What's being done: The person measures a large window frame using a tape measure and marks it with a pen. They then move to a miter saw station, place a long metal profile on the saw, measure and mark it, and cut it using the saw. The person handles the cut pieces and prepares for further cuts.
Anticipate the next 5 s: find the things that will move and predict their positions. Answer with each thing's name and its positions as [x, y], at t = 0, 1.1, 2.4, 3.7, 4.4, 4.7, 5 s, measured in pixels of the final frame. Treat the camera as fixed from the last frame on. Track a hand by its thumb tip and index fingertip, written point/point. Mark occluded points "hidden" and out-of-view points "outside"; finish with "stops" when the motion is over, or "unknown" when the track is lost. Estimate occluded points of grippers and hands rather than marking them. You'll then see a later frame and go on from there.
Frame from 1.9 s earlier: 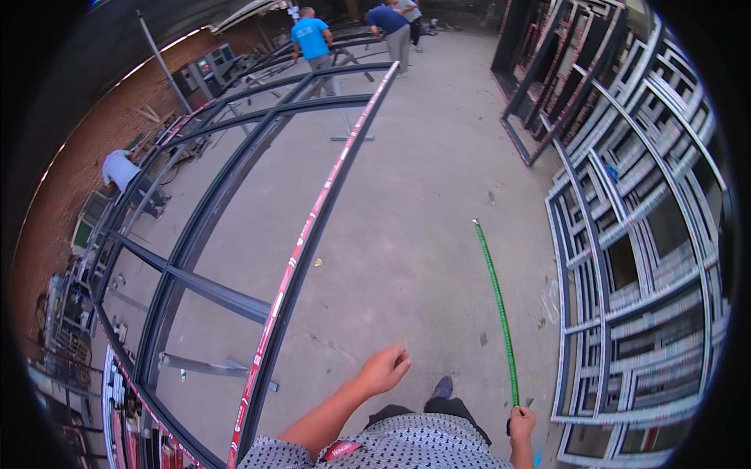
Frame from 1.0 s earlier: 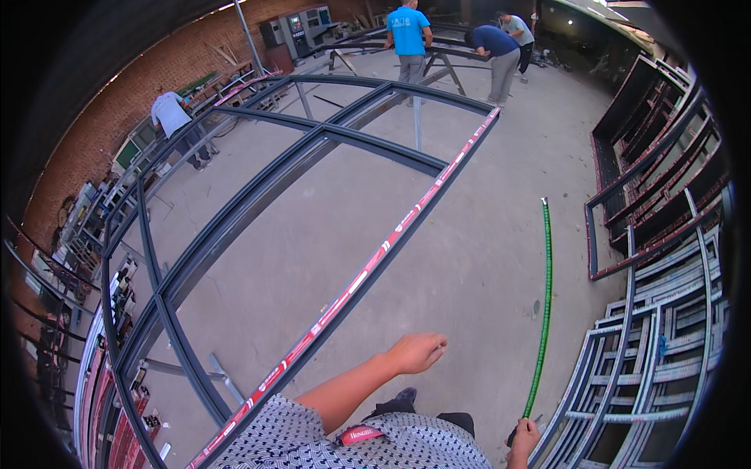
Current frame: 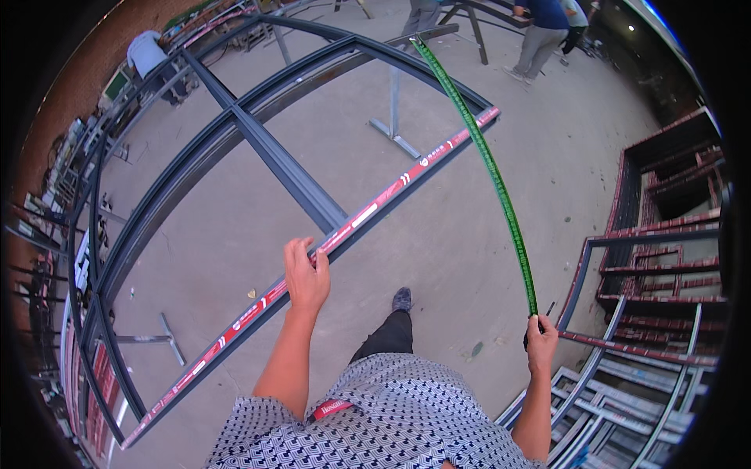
green tape measure: [499, 188] [406, 145] [427, 149] [444, 143] [436, 146] [434, 147] [431, 151]
left hand: [319, 252]/[311, 239] [334, 230]/[314, 236] [330, 240]/[313, 235] [309, 242]/[291, 246] [306, 247]/[289, 249] stops
right hand: [534, 318]/[529, 323] [495, 97]/[493, 96] [500, 100]/[499, 101] [495, 106]/[491, 105] [490, 104]/[489, 106] stops

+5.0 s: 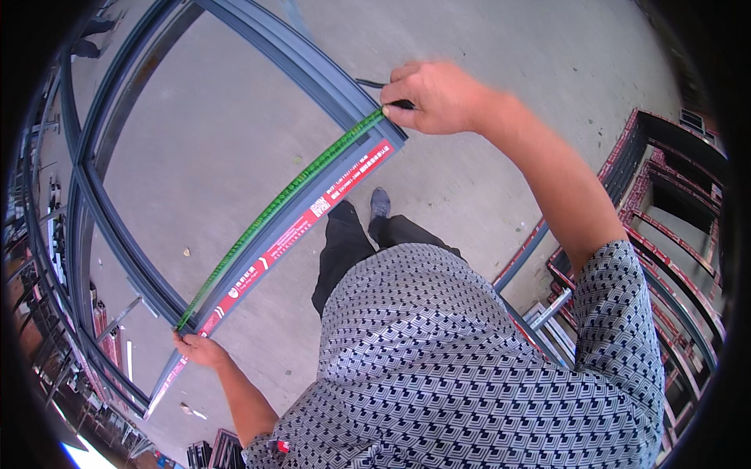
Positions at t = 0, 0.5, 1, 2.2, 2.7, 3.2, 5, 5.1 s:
green tape measure: [279, 202] [271, 216] [267, 219] [260, 228] [254, 224] [214, 137] [620, 131] [622, 118]
left hand: [183, 336]/[175, 330] [189, 331]/[180, 326] [193, 337]/[183, 330] [198, 331]/[191, 330] [200, 333]/[187, 329] [153, 305]/[147, 297] unknown
right hand: [397, 108]/[399, 104] [397, 115]/[400, 110] [404, 107]/[404, 101] [402, 104]/[404, 99] [400, 104]/[402, 98] [416, 113]/[421, 116] [592, 185]/[588, 186] [595, 174]/[591, 176]

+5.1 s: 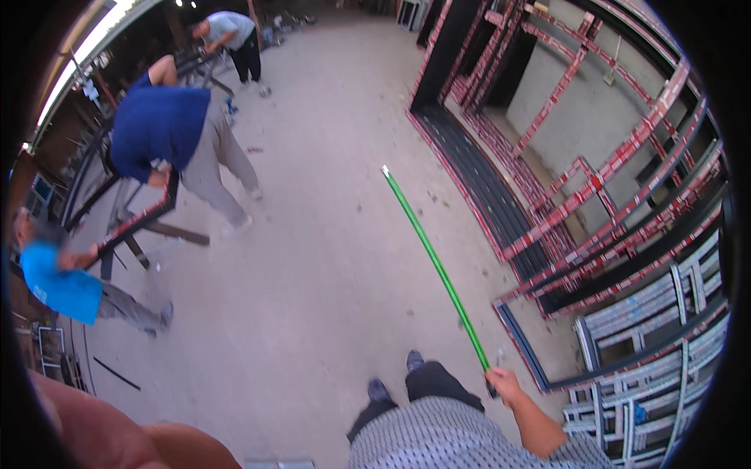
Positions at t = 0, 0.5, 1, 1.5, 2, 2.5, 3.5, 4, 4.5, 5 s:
green tape measure: [440, 270] [438, 217] [420, 144] [409, 106] [378, 56] [339, 34] [333, 136] [350, 207] [326, 323] [336, 450]
right hand: [486, 374]/[486, 380] [488, 298]/[487, 303] [463, 201]/[463, 205] [438, 144]/[437, 149] [415, 76]/[417, 81] [383, 42]/[384, 46] [352, 89]/[352, 91] [338, 132]/[338, 134] [279, 218]/[279, 221] [283, 325]/[283, 322]

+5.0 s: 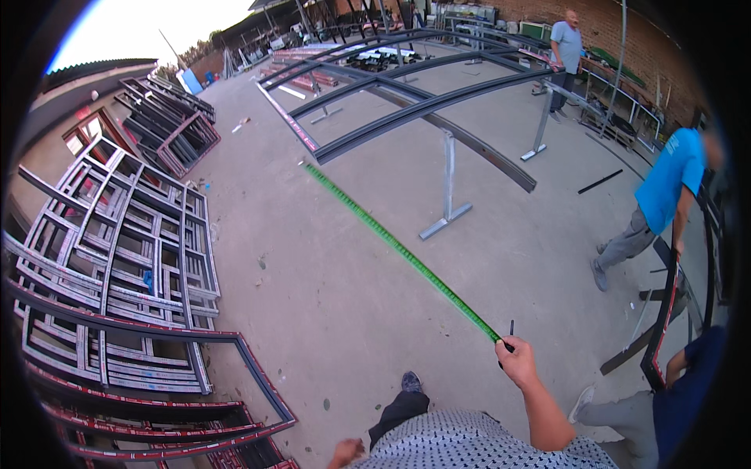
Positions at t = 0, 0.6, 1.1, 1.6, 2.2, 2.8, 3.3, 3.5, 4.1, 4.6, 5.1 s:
green tape measure: [405, 252] [355, 164] [341, 139] [343, 140] [332, 153] [320, 137] [320, 137] [319, 137] [324, 142] [328, 145] [334, 163]
left hand: [360, 446]/[358, 444] [324, 343]/[325, 343] [298, 311]/[298, 309] [287, 180]/[288, 185] [312, 129]/[314, 123] [312, 130]/[314, 126] [312, 129]/[314, 127] [312, 129]/[314, 127] [311, 127]/[313, 125] stops
right hand: [499, 344]/[501, 347] [427, 221]/[430, 228] [394, 169]/[397, 172] [373, 169]/[377, 171] [356, 171]/[359, 172] [346, 166]/[349, 167] stops

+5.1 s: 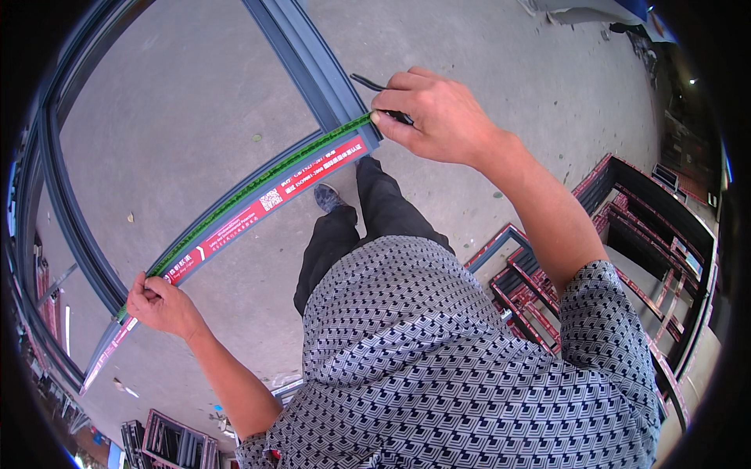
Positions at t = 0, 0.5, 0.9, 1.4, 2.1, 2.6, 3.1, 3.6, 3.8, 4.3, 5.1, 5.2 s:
green tape measure: [252, 188] [252, 186] [252, 186] [252, 186] [253, 187] [253, 187] [247, 196] [240, 200] [247, 196] stops

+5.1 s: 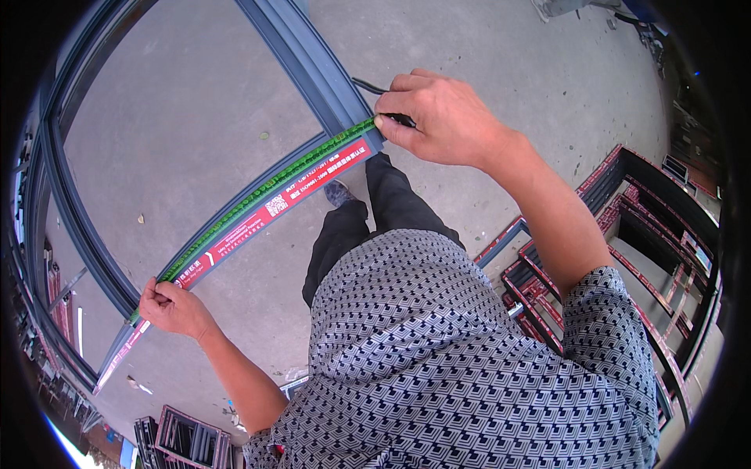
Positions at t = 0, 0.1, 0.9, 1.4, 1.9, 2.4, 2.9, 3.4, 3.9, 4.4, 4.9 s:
green tape measure: [258, 195] [258, 195] [257, 195] [247, 205] [211, 234] [206, 236] [202, 230] [235, 106] [513, 39] [561, 125] [603, 148]
left hand: [157, 285]/[153, 280] [157, 285]/[153, 280] [156, 285]/[153, 281] [161, 286]/[155, 281] [169, 276]/[163, 271] [168, 276]/[162, 271] [172, 284]/[154, 282] [337, 215]/[331, 199] [494, 142]/[484, 134] [487, 86]/[475, 83] [587, 56]/[579, 53]

